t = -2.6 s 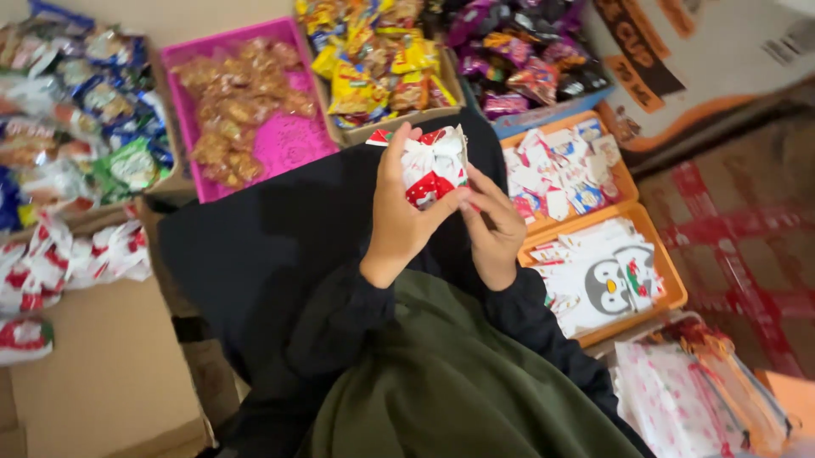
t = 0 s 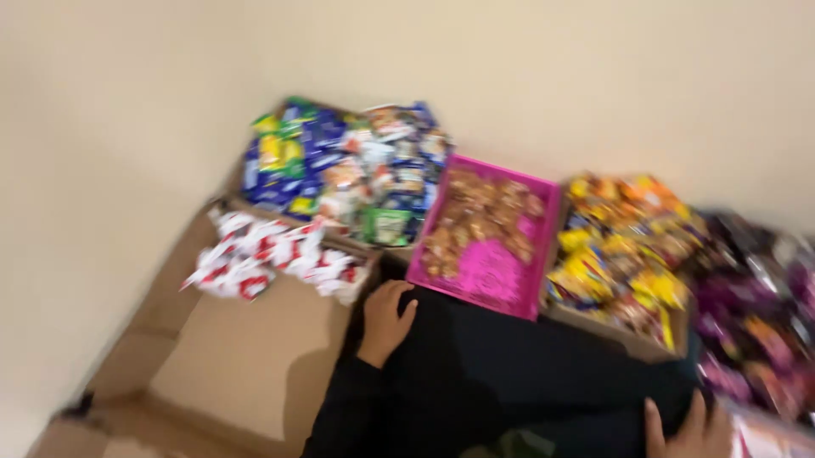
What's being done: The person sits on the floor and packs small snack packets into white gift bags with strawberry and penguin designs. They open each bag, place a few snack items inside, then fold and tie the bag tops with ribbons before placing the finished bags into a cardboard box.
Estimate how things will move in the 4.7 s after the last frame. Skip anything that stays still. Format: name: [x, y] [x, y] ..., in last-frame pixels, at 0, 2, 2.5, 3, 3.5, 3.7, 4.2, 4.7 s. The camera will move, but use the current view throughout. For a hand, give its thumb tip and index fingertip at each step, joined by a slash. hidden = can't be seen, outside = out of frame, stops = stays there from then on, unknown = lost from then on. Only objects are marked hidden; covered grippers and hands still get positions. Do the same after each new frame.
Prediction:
white penguin gift bag: hidden outside [629, 393] [599, 411] [538, 356] [512, 335] [422, 288] [451, 278]
clear packet of brown snacks: [518, 246] [518, 246] [518, 246] [518, 246] [518, 246] [518, 246] [513, 245] [501, 259]
left hand: [411, 301]/[409, 285] [422, 287]/[410, 273] [667, 446]/[678, 422] [610, 402]/[626, 412] [547, 365]/[563, 350] [494, 335]/[517, 303] [418, 288]/[420, 264] [449, 278]/[454, 261]
right hand: [652, 405]/[700, 392] outside [662, 445]/[654, 425] [618, 407]/[613, 398] [558, 376]/[577, 341] [514, 370]/[533, 324] [502, 266]/[519, 245] [498, 266]/[505, 265]

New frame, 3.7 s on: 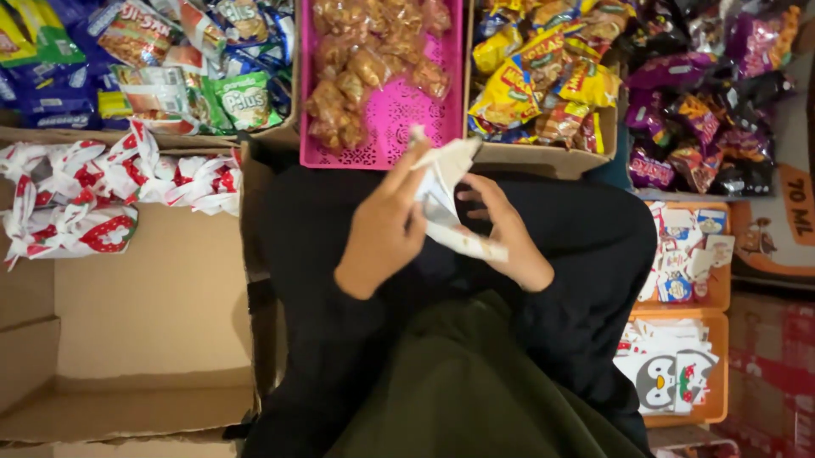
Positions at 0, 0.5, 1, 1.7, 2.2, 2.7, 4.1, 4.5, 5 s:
white penguin gift bag: [443, 193] [313, 160] [343, 137] [440, 138] [474, 137] [495, 146] [473, 176] [434, 176] [404, 147]
clear packet of brown snacks: [430, 79] [430, 77] [419, 99] [478, 164] [497, 162] hidden hidden [424, 182] [402, 154]
left hand: [417, 208]/[435, 161] [311, 178]/[301, 146] [345, 153]/[344, 128] [452, 165]/[465, 143] [463, 179]/[491, 138] [502, 188]/[552, 149] [471, 180]/[493, 162] [449, 230]/[443, 187] [252, 117]/[221, 97]
right hand: [452, 231]/[462, 175] [423, 108]/[436, 74] [418, 109]/[426, 105] [513, 129]/[492, 137] [519, 162]/[518, 160] [505, 195]/[511, 172] [527, 140]/[514, 152] [483, 118]/[473, 128] [456, 90]/[457, 103]

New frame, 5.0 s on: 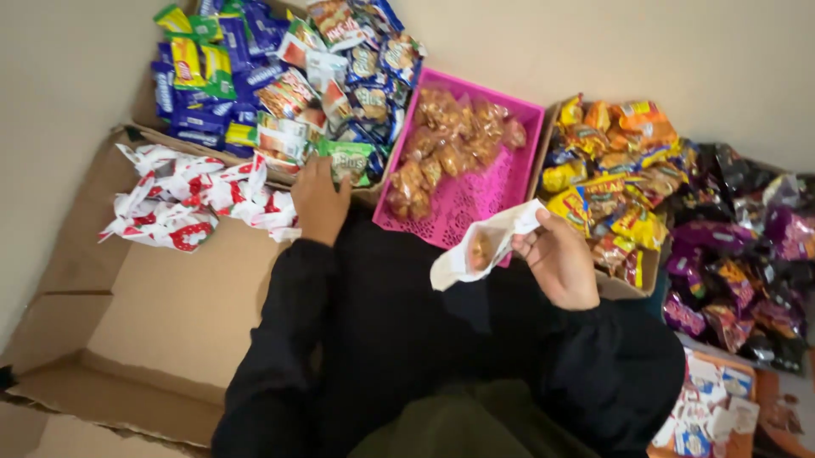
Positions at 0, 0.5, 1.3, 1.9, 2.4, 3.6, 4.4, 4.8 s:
white penguin gift bag: [481, 246] [485, 244] [467, 308] [459, 265] [473, 292] [429, 250] [406, 192] [436, 233]
clear packet of brown snacks: [479, 251] [478, 248] hidden hidden hidden hidden hidden [430, 234]
green Pilus snack packet: [346, 162] [332, 155] [455, 314] [435, 305] [461, 323] [428, 258] [402, 195] [451, 231]
blue snack bar packet: [197, 136] [197, 136] [197, 136] [197, 136] [197, 136] hidden hidden [294, 196]
left hand: [350, 179]/[333, 159] [324, 165]/[316, 149] [429, 296]/[447, 312] [437, 295]/[440, 295] [462, 316]/[463, 318] [245, 165]/[238, 156] [213, 135]/[205, 133] [271, 204]/[287, 203]
right hand: [539, 213]/[538, 224] [534, 213]/[529, 219] [514, 271]/[498, 280] [473, 276]/[462, 294] [482, 271]/[470, 287] [475, 193]/[466, 198] [459, 146]/[451, 151] [505, 180]/[498, 190]

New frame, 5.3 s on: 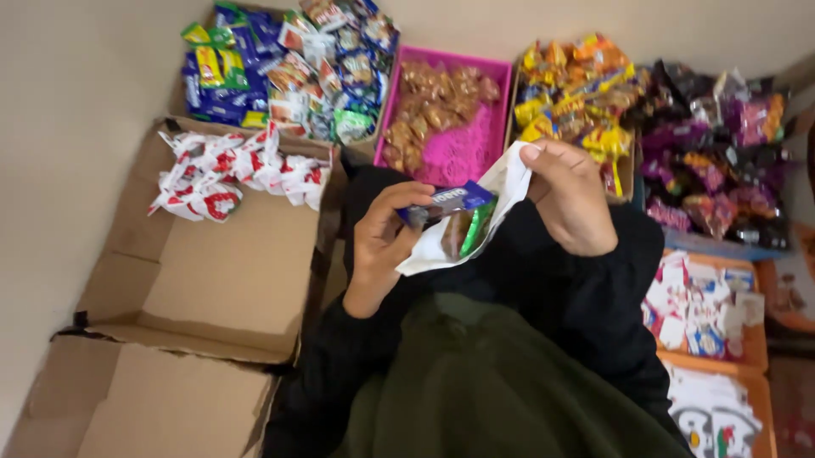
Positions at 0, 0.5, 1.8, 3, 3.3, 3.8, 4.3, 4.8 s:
white penguin gift bag: [469, 229] [535, 262] [625, 268] [661, 298] [628, 293] [616, 306] [607, 301] [593, 296]
green Pilus snack packet: [476, 228] [540, 248] [624, 263] [651, 294] [634, 292] hidden hidden hidden
blue snack bar packet: [446, 204] [543, 277] [628, 278] [684, 311] [655, 305] hidden hidden hidden
left hand: [425, 216]/[429, 197] [522, 266]/[543, 270] [610, 268]/[607, 265] [620, 321]/[643, 278] [625, 271]/[612, 275] [621, 260]/[627, 261] [676, 260]/[673, 240] [680, 233]/[677, 200]
right hand: [524, 150]/[518, 162] [582, 202]/[573, 213] [672, 254]/[656, 264] [758, 326]/[766, 306] [639, 338]/[696, 274] [681, 291]/[655, 286] [641, 300]/[614, 301] [645, 295]/[626, 305]

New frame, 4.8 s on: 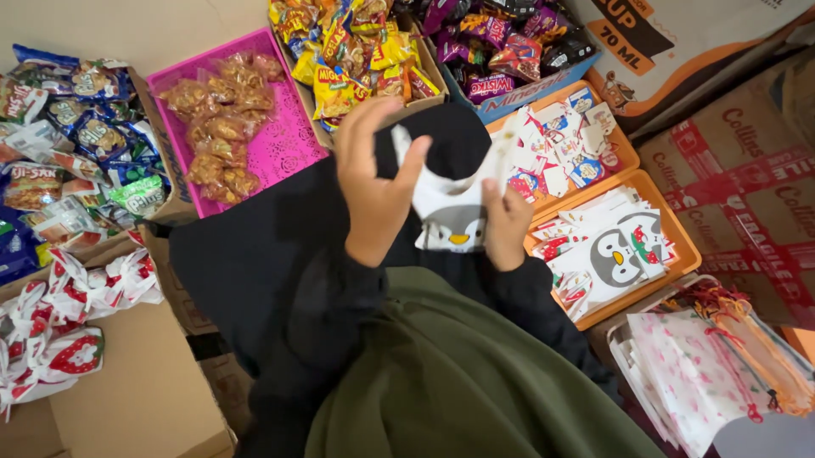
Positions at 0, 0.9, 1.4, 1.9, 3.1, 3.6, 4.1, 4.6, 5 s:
white penguin gift bag: [455, 214] [460, 216] [462, 211] [458, 207] [451, 209] [457, 211] [458, 212] [473, 214] [465, 211]
small paper gift tag: hidden hidden hidden hidden [564, 152] [541, 123] [531, 153] [498, 188] [484, 188]
left hand: [427, 141]/[405, 111] [439, 182]/[438, 203] [440, 172]/[447, 177] [432, 169]/[439, 168] [422, 176]/[428, 169] [432, 178]/[441, 175] [435, 177]/[445, 175] [497, 202]/[501, 181] [481, 203]/[481, 171]
right hand: [491, 185]/[485, 202] [510, 174]/[496, 188] [545, 167]/[533, 175] [508, 194]/[520, 186] [585, 130]/[578, 131] [563, 129]/[562, 129] [550, 153]/[538, 147] [519, 177]/[512, 176] [518, 177]/[512, 174]

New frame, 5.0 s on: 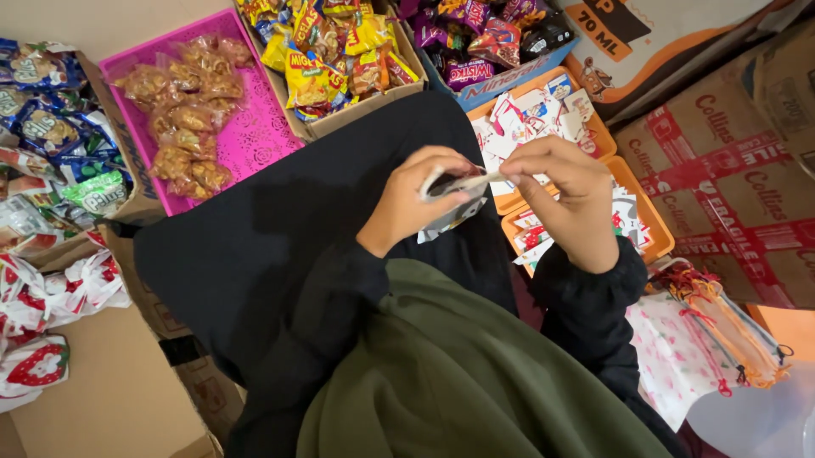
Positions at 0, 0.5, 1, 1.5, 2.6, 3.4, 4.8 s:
white penguin gift bag: [452, 207] [447, 211] [447, 209] [449, 192] [466, 196] [440, 215] [422, 161]
small paper gift tag: [471, 183] hidden hidden hidden hidden hidden [455, 112]
left hand: [468, 197]/[467, 165] [429, 192]/[423, 199] [437, 172]/[436, 191] [421, 141]/[440, 138] [458, 182]/[472, 179] [448, 186]/[461, 180] [350, 123]/[367, 131]
right hand: [506, 172]/[501, 170] [493, 185]/[541, 104] [495, 182]/[503, 162] [493, 168]/[498, 143] [472, 180]/[483, 161] [462, 201]/[453, 195] [516, 146]/[500, 137]

